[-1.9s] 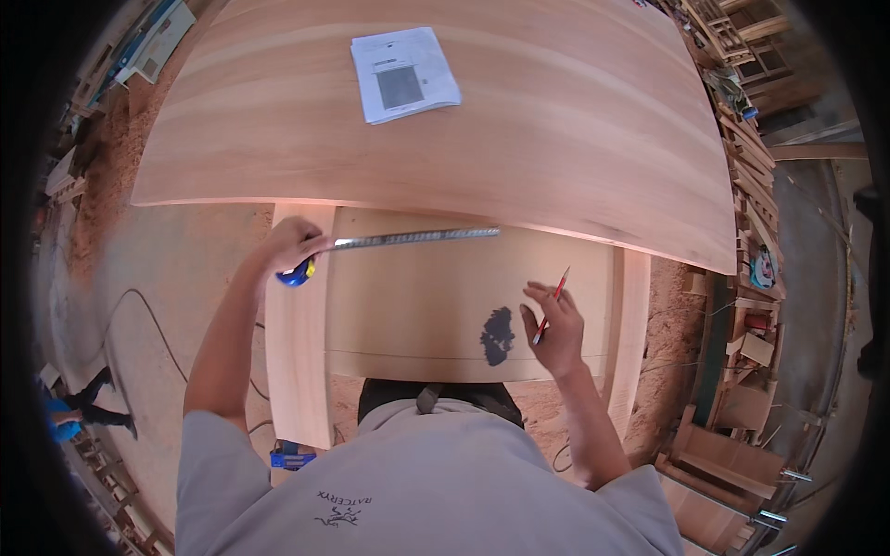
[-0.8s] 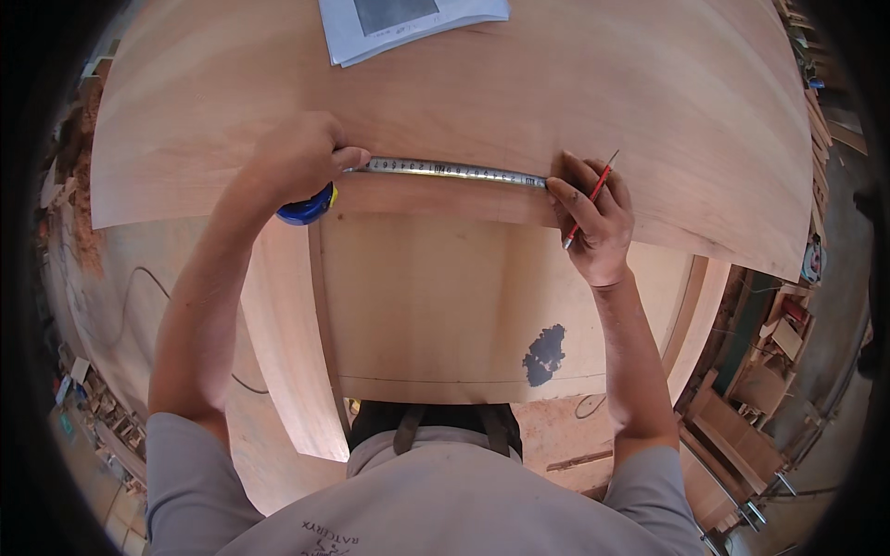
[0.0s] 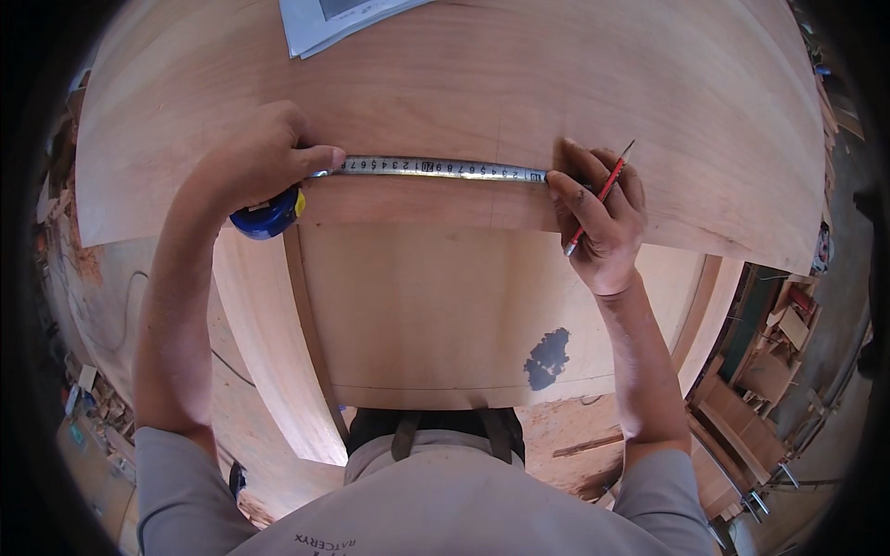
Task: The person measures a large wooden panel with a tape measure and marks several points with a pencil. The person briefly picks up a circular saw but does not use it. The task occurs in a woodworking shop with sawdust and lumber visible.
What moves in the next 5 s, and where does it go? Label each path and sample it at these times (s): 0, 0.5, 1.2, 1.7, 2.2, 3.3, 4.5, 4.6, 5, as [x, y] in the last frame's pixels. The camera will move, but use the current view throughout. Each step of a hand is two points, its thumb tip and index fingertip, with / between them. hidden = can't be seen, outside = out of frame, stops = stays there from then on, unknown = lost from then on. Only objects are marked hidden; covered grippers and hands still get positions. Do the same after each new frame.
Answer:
blue and yellow tape measure: [268, 217] [266, 210] [266, 210] [266, 210] [265, 210] [280, 219] [352, 217] [352, 215] [360, 210]
left hand: [334, 153]/[304, 168] [339, 154]/[313, 159] [339, 152]/[310, 159] [337, 149]/[311, 165] [333, 151]/[304, 169] [343, 152]/[316, 158] [420, 154]/[363, 165] [421, 154]/[365, 161] [422, 150]/[371, 158]
right hand: [556, 190]/[558, 175] [554, 193]/[555, 175] [555, 193]/[556, 175] [556, 195]/[557, 174] [556, 193]/[557, 174] [559, 192]/[559, 176] [560, 188]/[561, 172] [561, 188]/[562, 172] [619, 207]/[585, 145]

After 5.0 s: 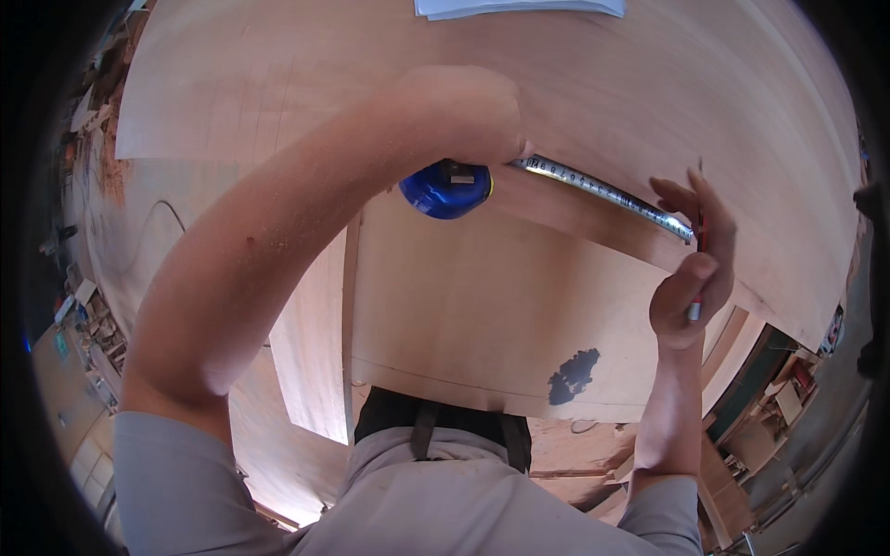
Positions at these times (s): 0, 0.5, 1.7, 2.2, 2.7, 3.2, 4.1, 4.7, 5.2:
blue and yellow tape measure: [446, 188] [451, 187] [452, 190] [452, 188] [448, 190] [450, 190] [405, 425] [372, 445] [353, 458]
red pencil: [699, 236] [623, 186] [613, 180] [612, 180] [608, 176] [611, 180] [605, 181] [628, 193] [516, 429]
left hand: [523, 146]/[469, 140] [528, 149]/[483, 137] [522, 149]/[480, 135] [524, 149]/[484, 139] [518, 145]/[475, 134] [526, 148]/[484, 135] [472, 396]/[434, 392] [425, 428]/[393, 423] [377, 438]/[369, 442]
right hand: [706, 244]/[682, 184] [577, 159]/[574, 149] [576, 165]/[564, 155] [574, 162]/[566, 154] [571, 159]/[565, 149] [572, 160]/[566, 150] [581, 157]/[570, 148] [610, 170]/[596, 160] [507, 411]/[496, 396]

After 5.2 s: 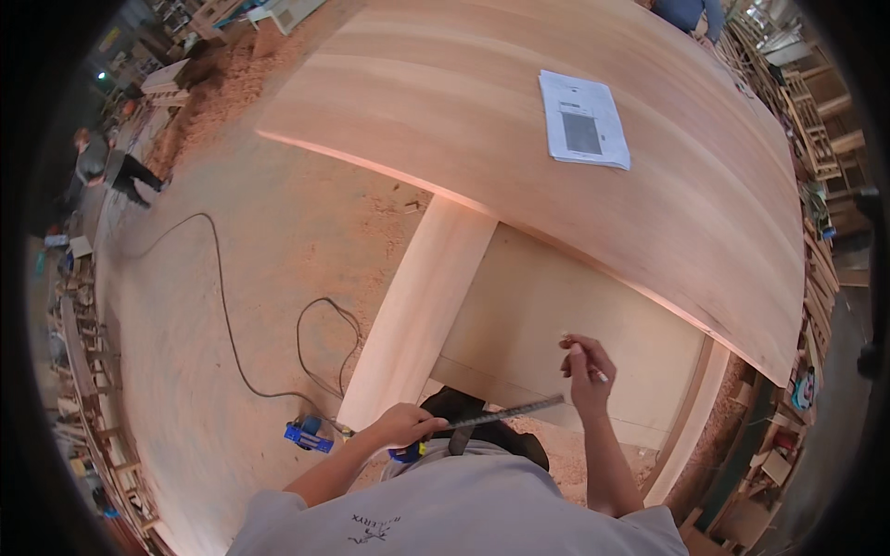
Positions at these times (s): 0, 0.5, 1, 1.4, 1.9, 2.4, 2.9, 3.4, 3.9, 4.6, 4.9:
blue and yellow tape measure: [407, 452] [358, 497] [302, 462] [223, 393] [219, 336] [299, 196] [371, 162] [375, 159] stops
red pencil: [587, 360] [494, 427] [390, 422] [388, 407] [393, 391] [454, 235] [491, 185] stops
left hand: [445, 424]/[425, 439] [335, 459]/[350, 472] [277, 424]/[298, 441] [217, 355]/[227, 376] [235, 303]/[232, 322] [338, 174]/[320, 190] [411, 149]/[392, 156] [419, 146]/[400, 150] stops
right hand: [583, 343]/[574, 337] [486, 419]/[481, 409] [388, 426]/[382, 413] [384, 411]/[381, 398] [387, 387]/[387, 380] [442, 227]/[443, 212] [479, 186]/[478, 168] stops

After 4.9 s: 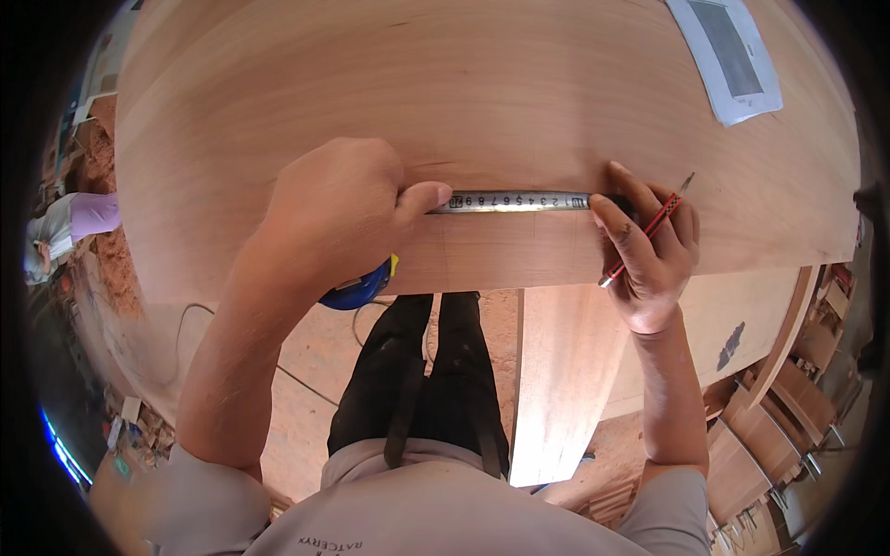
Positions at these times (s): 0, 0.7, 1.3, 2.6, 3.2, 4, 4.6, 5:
red pencil: [649, 229] [650, 231] [648, 228] [647, 229] [648, 229] [647, 230] [648, 230] [669, 250]
left hand: [438, 189]/[386, 204] [437, 189]/[391, 206] [434, 189]/[375, 211] [432, 186]/[375, 220] [434, 186]/[379, 209] [430, 183]/[378, 205] [435, 185]/[387, 198] [440, 185]/[390, 198]
right hand: [599, 226]/[600, 199] [598, 223]/[600, 199] [599, 224]/[599, 200] [597, 223]/[598, 201] [596, 224]/[599, 201] [597, 226]/[598, 202] [597, 216]/[600, 199] [690, 258]/[612, 162]

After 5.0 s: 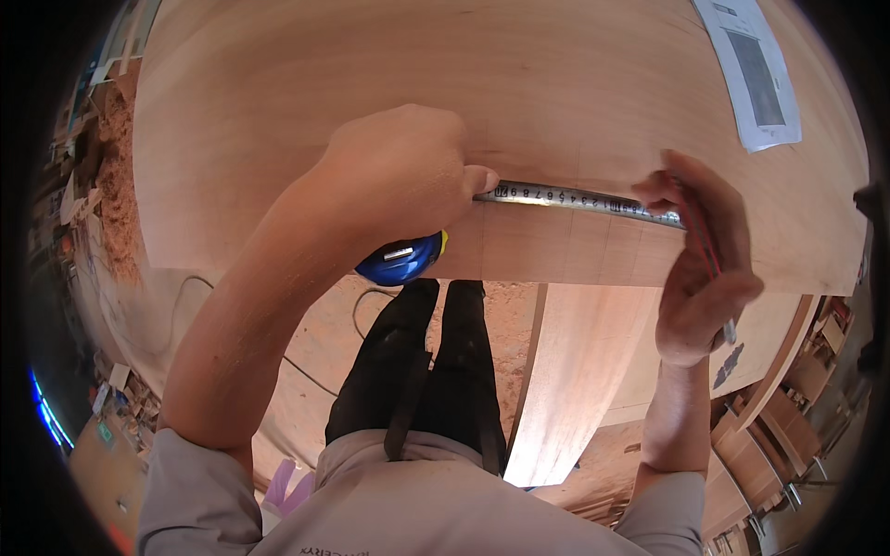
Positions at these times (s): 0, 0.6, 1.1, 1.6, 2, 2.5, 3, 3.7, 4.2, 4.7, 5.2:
blue and yellow tape measure: [402, 260] [419, 262] [420, 262] [422, 263] [422, 264] [423, 265] [424, 264] [423, 265] [423, 265] [424, 266] [387, 336]
red pencil: [706, 253] [612, 193] [603, 197] [603, 197] [602, 198] [603, 197] [606, 197] [603, 199] [602, 193] [604, 198] [638, 193]
left hand: [486, 171]/[431, 179] [482, 171]/[446, 177] [484, 170]/[441, 180] [483, 172]/[446, 181] [481, 172]/[443, 182] [482, 172]/[447, 180] [486, 173]/[442, 183] [479, 174]/[439, 183] [482, 173]/[441, 183] [484, 176]/[442, 183] [483, 293]/[421, 285]
right hand: [727, 260]/[660, 169] [569, 180]/[555, 167] [559, 185]/[546, 173] [555, 187]/[546, 175] [555, 186]/[546, 174] [556, 184]/[547, 172] [562, 183]/[550, 172] [556, 186]/[547, 174] [559, 178]/[547, 165] [560, 185]/[549, 171] [598, 179]/[580, 163]

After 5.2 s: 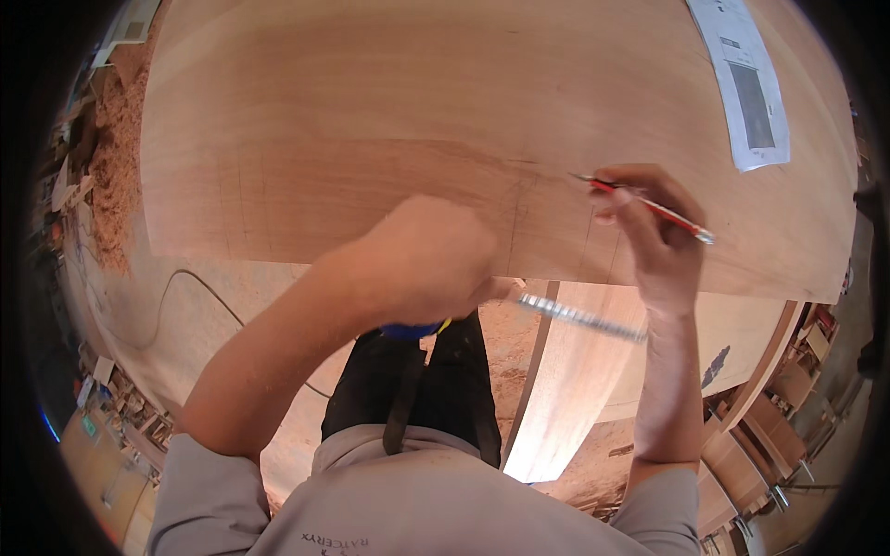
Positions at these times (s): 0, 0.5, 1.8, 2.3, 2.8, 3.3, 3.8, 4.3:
blue and yellow tape measure: [414, 329] [403, 347] [407, 347] [406, 348] [408, 347] [326, 418] [267, 431] [195, 344]
red pencil: [647, 204] [608, 206] [611, 213] [608, 206] [631, 206] [633, 174] [636, 304] [472, 400]
left hand: [506, 289]/[447, 281] [492, 330]/[434, 318] [494, 326]/[435, 318] [494, 323]/[436, 316] [497, 322]/[440, 314] [364, 391]/[342, 392] [274, 392]/[274, 408] [208, 313]/[207, 324]
right hand: [613, 191]/[598, 176] [580, 190]/[568, 182] [577, 195]/[566, 190] [576, 189]/[567, 181] [609, 186]/[596, 175] [608, 155]/[592, 147] [657, 289]/[635, 260] [452, 377]/[452, 356]

